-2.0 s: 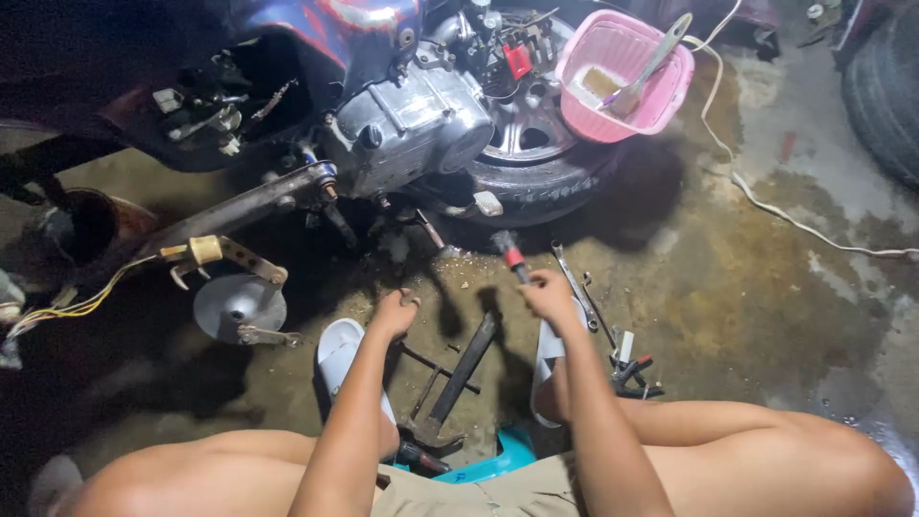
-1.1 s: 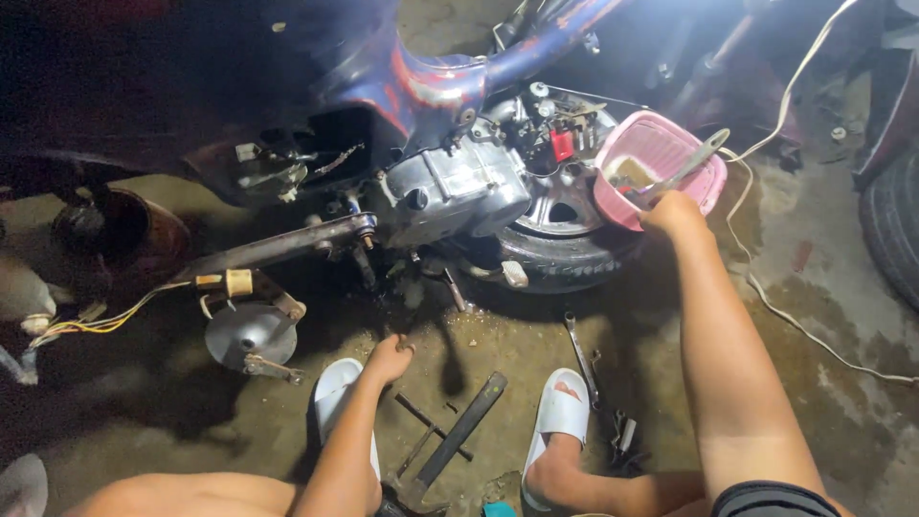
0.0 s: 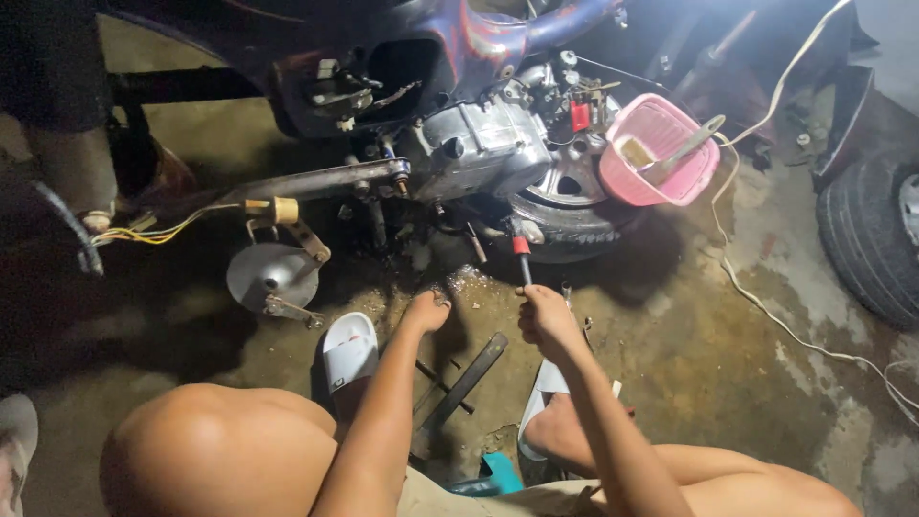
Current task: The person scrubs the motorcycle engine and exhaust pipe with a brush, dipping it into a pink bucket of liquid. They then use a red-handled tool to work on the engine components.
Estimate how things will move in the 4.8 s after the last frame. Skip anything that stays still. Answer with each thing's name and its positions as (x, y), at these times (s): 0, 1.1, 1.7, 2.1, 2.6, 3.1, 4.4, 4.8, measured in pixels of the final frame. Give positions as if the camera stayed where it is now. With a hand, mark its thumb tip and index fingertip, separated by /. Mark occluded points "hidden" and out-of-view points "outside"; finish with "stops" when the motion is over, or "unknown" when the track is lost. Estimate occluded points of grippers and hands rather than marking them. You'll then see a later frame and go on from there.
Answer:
round brush with black handle and red collar: (520, 246) (534, 278) (531, 265) (540, 262) (528, 268) (489, 229) (549, 185) (640, 165)
left hand: (446, 303)/(440, 297) (425, 302)/(418, 295) (425, 307)/(420, 298) (425, 307)/(421, 298) (419, 307)/(412, 300) (417, 310)/(410, 302) (420, 301)/(414, 291) (421, 275)/(417, 265)
right hand: (522, 289)/(517, 293) (538, 308)/(532, 313) (541, 300)/(538, 297) (553, 296)/(546, 296) (551, 295)/(546, 305) (497, 253)/(494, 262) (598, 229)/(590, 209) (667, 176)/(671, 174)

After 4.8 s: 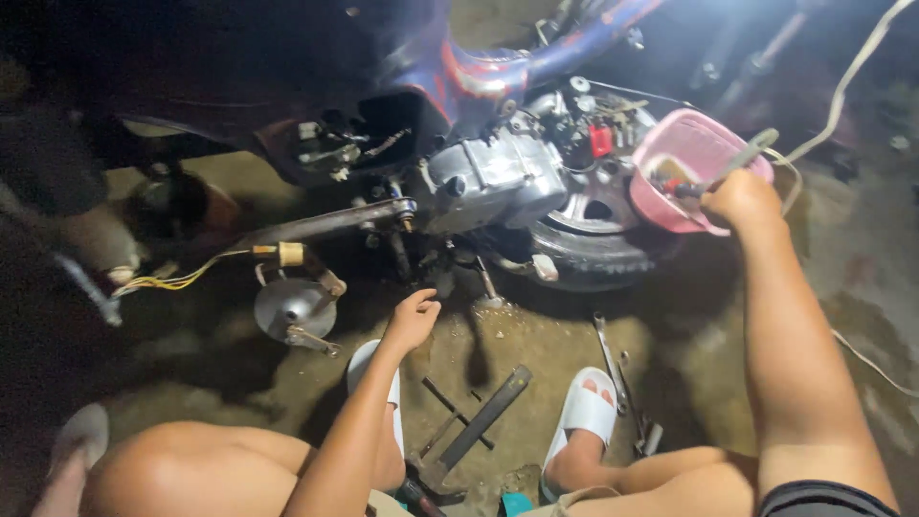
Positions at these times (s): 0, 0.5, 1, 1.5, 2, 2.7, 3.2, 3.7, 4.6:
round brush with black handle and red collar: (673, 187) (689, 150) (509, 260) (502, 279) (491, 273) (494, 284) (494, 287) (476, 278) (476, 273)
left hand: (438, 303)/(437, 291) (394, 300)/(397, 275) (422, 271)/(424, 247) (421, 281)/(421, 264) (442, 289)/(439, 276) (425, 286)/(422, 271) (428, 288)/(425, 271) (434, 288)/(430, 274) (423, 286)/(422, 266)
right hand: (704, 199)/(711, 196) (726, 160)/(732, 163) (580, 301)/(542, 266) (565, 321)/(530, 284) (543, 314)/(522, 287) (539, 305)/(527, 295) (539, 303)/(534, 301) (490, 316)/(494, 312) (508, 312)/(494, 290)

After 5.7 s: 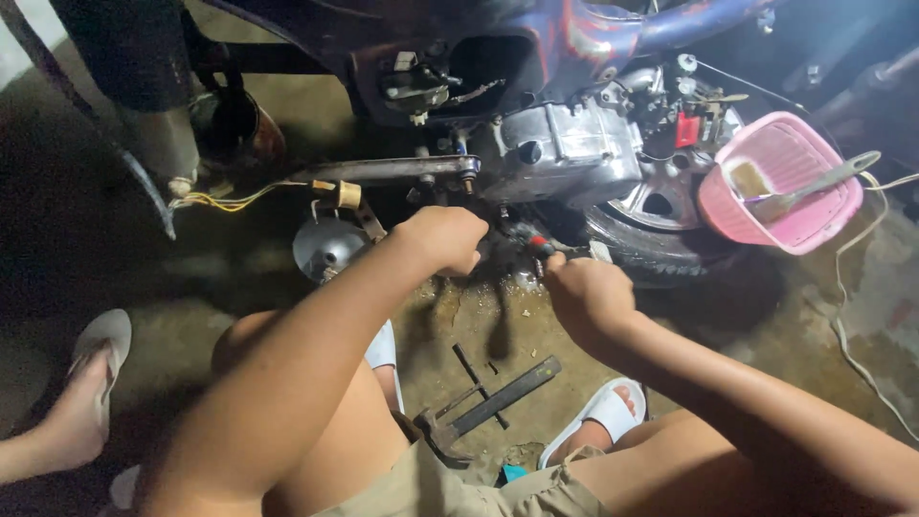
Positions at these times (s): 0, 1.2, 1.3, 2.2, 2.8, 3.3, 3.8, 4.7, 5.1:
round brush with black handle and red collar: (537, 243) (553, 237) (555, 243) (523, 223) (517, 228) (513, 228) (513, 218) (518, 226) (520, 224)
left hand: (480, 256)/(477, 235) (494, 255)/(493, 232) (500, 255)/(500, 230) (465, 242)/(463, 218) (454, 243)/(453, 216) (463, 244)/(463, 218) (457, 245)/(455, 216) (448, 228)/(448, 201) (455, 237)/(455, 208)
right hand: (574, 288)/(562, 255) (590, 276)/(591, 261) (608, 273)/(611, 260) (561, 232)/(566, 234) (552, 242)/(553, 245) (553, 258)/(539, 233) (556, 240)/(558, 239) (559, 235)/(554, 233) (540, 255)/(537, 258)

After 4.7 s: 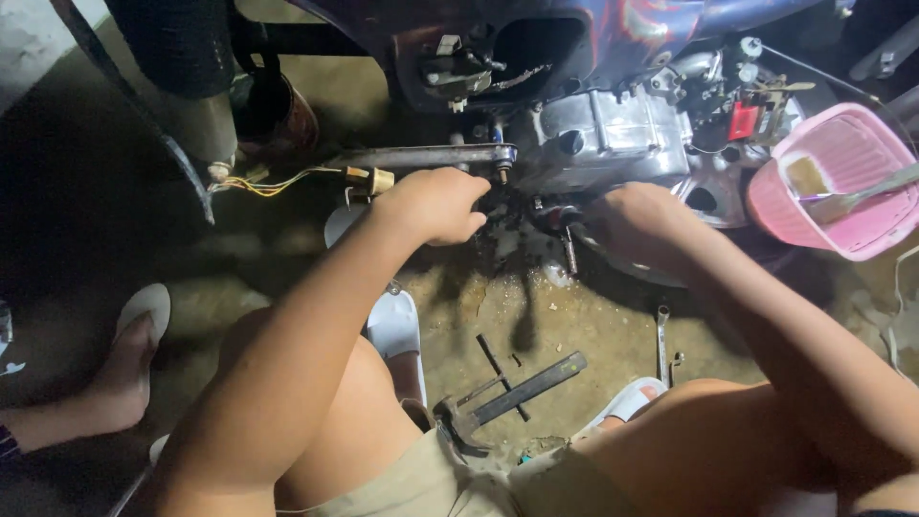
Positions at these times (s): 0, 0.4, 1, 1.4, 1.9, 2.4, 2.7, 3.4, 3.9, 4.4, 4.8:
round brush with black handle and red collar: (553, 217) (553, 213) (552, 217) (548, 224) (550, 239) (552, 254) (532, 245) (522, 231) (516, 225) (536, 215) (537, 221)
left hand: (482, 218)/(482, 189) (490, 228)/(490, 197) (527, 262)/(505, 262) (557, 267)/(538, 268) (535, 263)/(526, 246) (531, 284)/(534, 279) (505, 271)/(516, 257) (505, 266)/(515, 249) (493, 259)/(503, 242) (515, 244)/(528, 222) (513, 252)/(526, 231)
right hand: (596, 227)/(590, 225) (573, 246)/(569, 249) (567, 266)/(564, 257) (528, 305)/(526, 296) (611, 312)/(620, 310) (679, 281)/(678, 274) (694, 281)/(694, 283) (676, 258)/(674, 256) (681, 258)/(682, 267) (684, 241)/(680, 252) (681, 247)/(675, 252)

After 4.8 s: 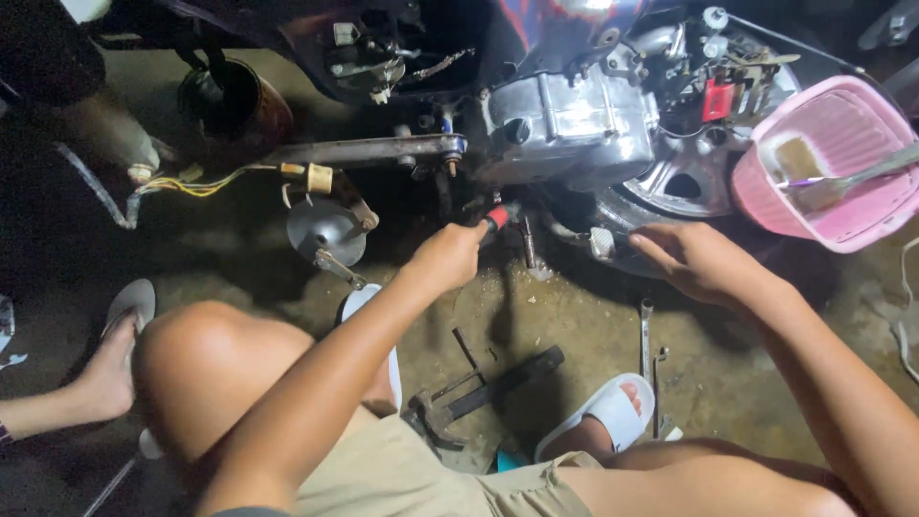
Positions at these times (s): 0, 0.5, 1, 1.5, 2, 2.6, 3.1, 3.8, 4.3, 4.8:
round brush with black handle and red collar: (497, 217) (501, 227) (496, 237) (503, 235) (498, 242) (490, 220) (471, 195) (499, 228) (475, 207) (489, 225)
left hand: (470, 249)/(487, 227) (467, 251)/(491, 232) (463, 260)/(485, 244) (475, 262)/(487, 252) (485, 273)/(486, 249) (462, 244)/(473, 228) (425, 209)/(464, 196) (463, 251)/(477, 232) (440, 230)/(463, 211) (466, 256)/(472, 232)
right hand: (634, 245)/(633, 249) (661, 247)/(657, 250) (642, 247)/(659, 270) (641, 244)/(646, 256) (677, 249)/(672, 242) (722, 276)/(712, 277) (732, 273)/(723, 271) (718, 288)/(711, 278) (700, 270)/(698, 259) (675, 266)/(671, 246)

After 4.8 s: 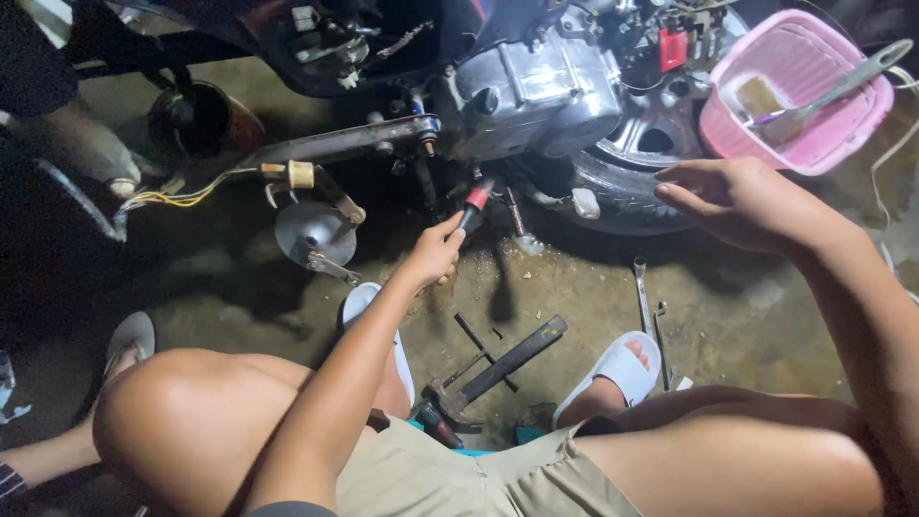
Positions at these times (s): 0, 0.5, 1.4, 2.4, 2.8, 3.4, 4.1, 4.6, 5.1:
round brush with black handle and red collar: (477, 198) (462, 196) (484, 215) (458, 194) (484, 203) (485, 207) (502, 248) (488, 213) (508, 245)
left hand: (459, 231)/(462, 208) (446, 218)/(446, 200) (467, 246)/(470, 222) (449, 229)/(446, 203) (472, 240)/(470, 214) (473, 243)/(471, 217) (489, 314)/(491, 258) (469, 261)/(471, 221) (491, 313)/(495, 256)
right hand: (661, 197)/(655, 181) (663, 191)/(656, 182) (658, 209)/(659, 198) (674, 212)/(670, 207) (671, 213)/(667, 205) (668, 216)/(666, 211) (654, 210)/(654, 200) (663, 212)/(662, 202) (668, 212)/(665, 200)

